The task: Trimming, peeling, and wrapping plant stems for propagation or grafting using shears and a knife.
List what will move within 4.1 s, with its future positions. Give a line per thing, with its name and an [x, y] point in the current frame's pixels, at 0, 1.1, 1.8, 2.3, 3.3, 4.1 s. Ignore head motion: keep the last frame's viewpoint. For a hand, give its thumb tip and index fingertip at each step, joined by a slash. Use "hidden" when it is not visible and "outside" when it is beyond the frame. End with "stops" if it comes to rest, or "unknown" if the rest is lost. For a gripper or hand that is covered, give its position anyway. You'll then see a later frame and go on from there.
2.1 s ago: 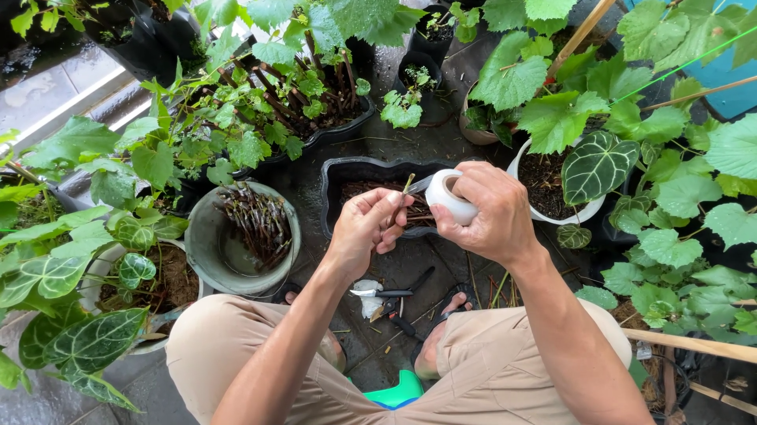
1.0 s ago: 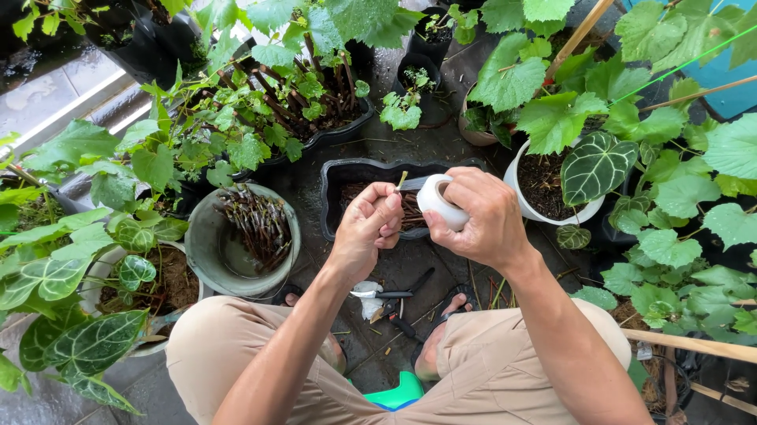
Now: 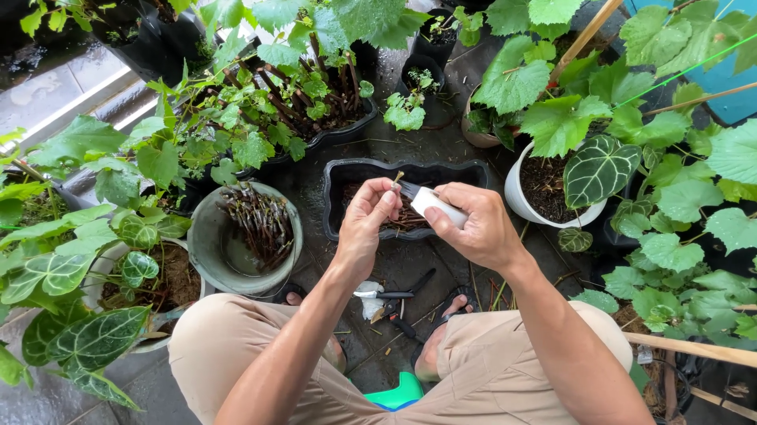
white grafting tape roll: [439, 208] [423, 216] [426, 220] [428, 218] [419, 214] [408, 211]
grafted cutting with thin green tip: [389, 198] [385, 194] [388, 197] [385, 195] [390, 202] [169, 207]
left hand: [393, 192]/[398, 187] [386, 186]/[384, 183] [393, 186]/[396, 191] [383, 182]/[395, 177] [393, 198]/[400, 200] [185, 198]/[194, 195]
right hand: [427, 210]/[447, 228] [416, 213]/[420, 238] [411, 217]/[431, 231] [411, 218]/[433, 225] [402, 212]/[426, 218] [398, 220]/[418, 217]

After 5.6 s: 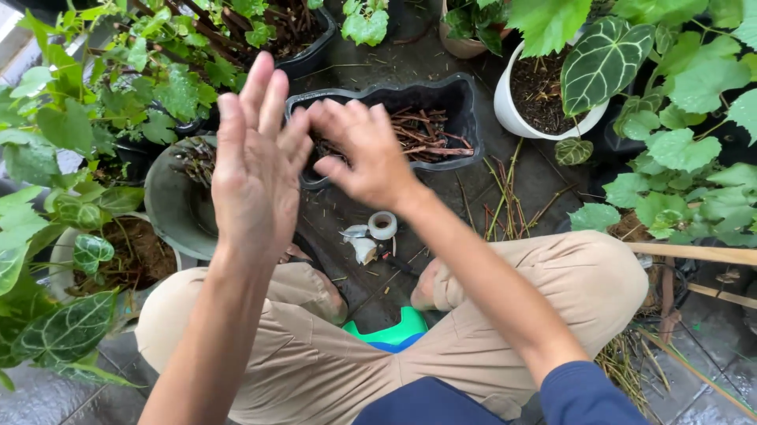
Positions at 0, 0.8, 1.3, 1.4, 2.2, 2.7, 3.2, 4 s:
left hand: [221, 109]/[269, 60] [244, 104]/[264, 90] [247, 102]/[267, 90] [251, 105]/[270, 91] [267, 112]/[288, 102] [271, 115]/[291, 103] [274, 114]/[294, 104] [288, 102]/[308, 92]
right hand: [316, 166]/[315, 107] [391, 131]/[390, 121] [413, 136]/[407, 133] [418, 133]/[413, 130] [399, 143]/[388, 142] [403, 134]/[395, 119] [401, 131]/[389, 118] [385, 126]/[386, 121]

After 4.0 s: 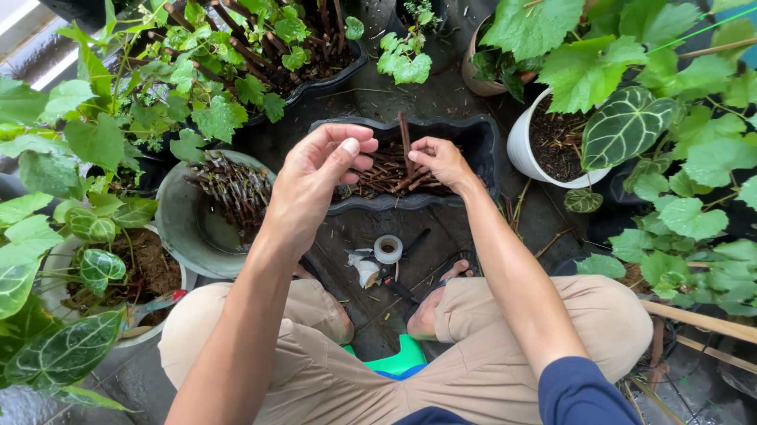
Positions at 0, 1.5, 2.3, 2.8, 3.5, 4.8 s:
thick brown stem cutting: [406, 144] [361, 164] [361, 171] [352, 162] [352, 209] [380, 184]
black and orange pruning shears: [394, 283] [394, 283] [394, 280] [425, 238] [413, 251] [438, 201]
crumpled white tissue: [365, 269] [365, 269] [365, 269] [356, 204] [361, 214] [345, 294]
left hand: [354, 143]/[369, 133] [365, 163]/[361, 154] [364, 155]/[362, 150] [357, 156]/[360, 145] [361, 224]/[352, 225] [384, 179]/[395, 176]
right hand: [410, 156]/[410, 151] [398, 294]/[408, 236] [407, 295]/[418, 260] [463, 270]/[437, 244] [438, 282]/[435, 271] [446, 227]/[448, 200]

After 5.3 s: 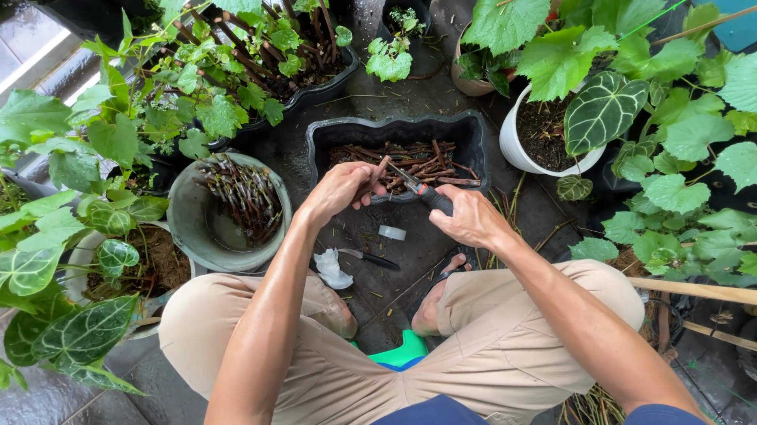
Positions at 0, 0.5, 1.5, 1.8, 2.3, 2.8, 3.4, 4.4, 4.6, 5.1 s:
thick brown stem cutting: [371, 179] [372, 180] [372, 181] [373, 182] [373, 182] [372, 196] [369, 202] [374, 173] [380, 172] [385, 169]
black and orange pruning shears: [423, 190] [422, 192] [420, 192] [419, 192] [419, 194] [413, 207] [407, 212] [370, 275] [366, 304] [366, 304]
left hand: [368, 171]/[384, 173] [381, 182]/[383, 184] [380, 184]/[380, 187] [380, 183]/[380, 189] [379, 185]/[379, 189] [382, 197]/[370, 203] [376, 200]/[365, 206] [366, 179]/[372, 174] [373, 177]/[385, 168] [385, 171]/[399, 155]
right hand: [432, 215]/[437, 198] [432, 217]/[434, 201] [430, 217]/[431, 201] [432, 219]/[431, 201] [430, 218]/[431, 202] [423, 233]/[432, 229] [416, 237]/[425, 240] [370, 304]/[387, 264] [365, 270]/[373, 253] [368, 260]/[370, 251]

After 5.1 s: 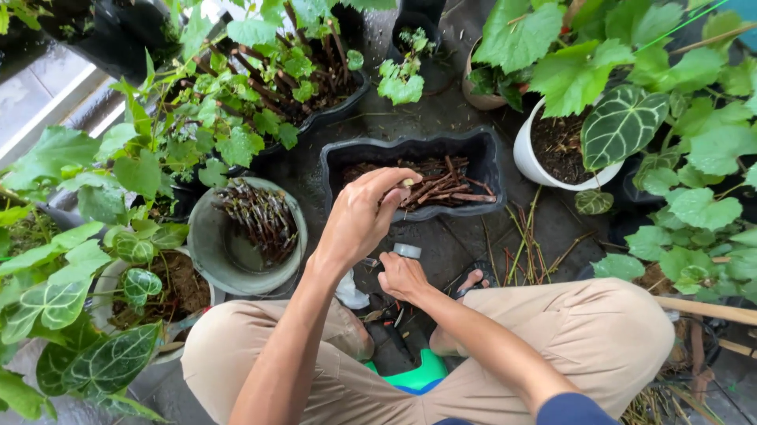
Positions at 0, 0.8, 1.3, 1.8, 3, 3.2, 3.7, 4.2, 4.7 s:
black-handled knife: [375, 263] [462, 186] [461, 191] [489, 164] [415, 212] stops
left hand: [403, 191]/[417, 175] [413, 184]/[426, 168] [420, 193]/[432, 177] [405, 180]/[412, 163] [404, 179]/[399, 168] [406, 180]/[399, 170] [406, 183]/[398, 179] [405, 181]/[395, 182] [401, 177]/[393, 183]
right hand: [384, 273]/[385, 264] [431, 190]/[429, 181] [429, 183]/[428, 185] [469, 157]/[461, 164] [423, 190]/[403, 169] [422, 190]/[403, 169] [415, 190]/[397, 172] stops

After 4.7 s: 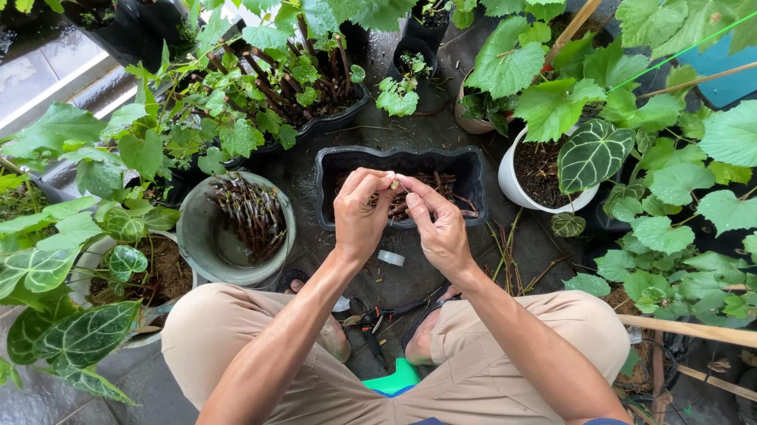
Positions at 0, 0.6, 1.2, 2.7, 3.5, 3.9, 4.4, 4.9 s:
thick brown stem cutting: [392, 189] [391, 190] [393, 188] [406, 196] [382, 192] [358, 179] [350, 189] [354, 196]
black-handled knife: [413, 198] [416, 201] [415, 228] [421, 196] [447, 168] [458, 156] [425, 226] [479, 245]
left hand: [401, 182]/[394, 187] [407, 186]/[399, 180] [410, 185]/[400, 178] [419, 193]/[429, 188] [391, 192]/[403, 190] [386, 176]/[384, 182] [370, 171]/[382, 169] [382, 177]/[388, 179]
right hand: [409, 198]/[398, 179] [420, 194]/[404, 175] [423, 196]/[408, 173] [424, 199]/[411, 172] [490, 152]/[477, 141] [461, 170]/[456, 152] [421, 231]/[430, 236] [479, 258]/[488, 258]

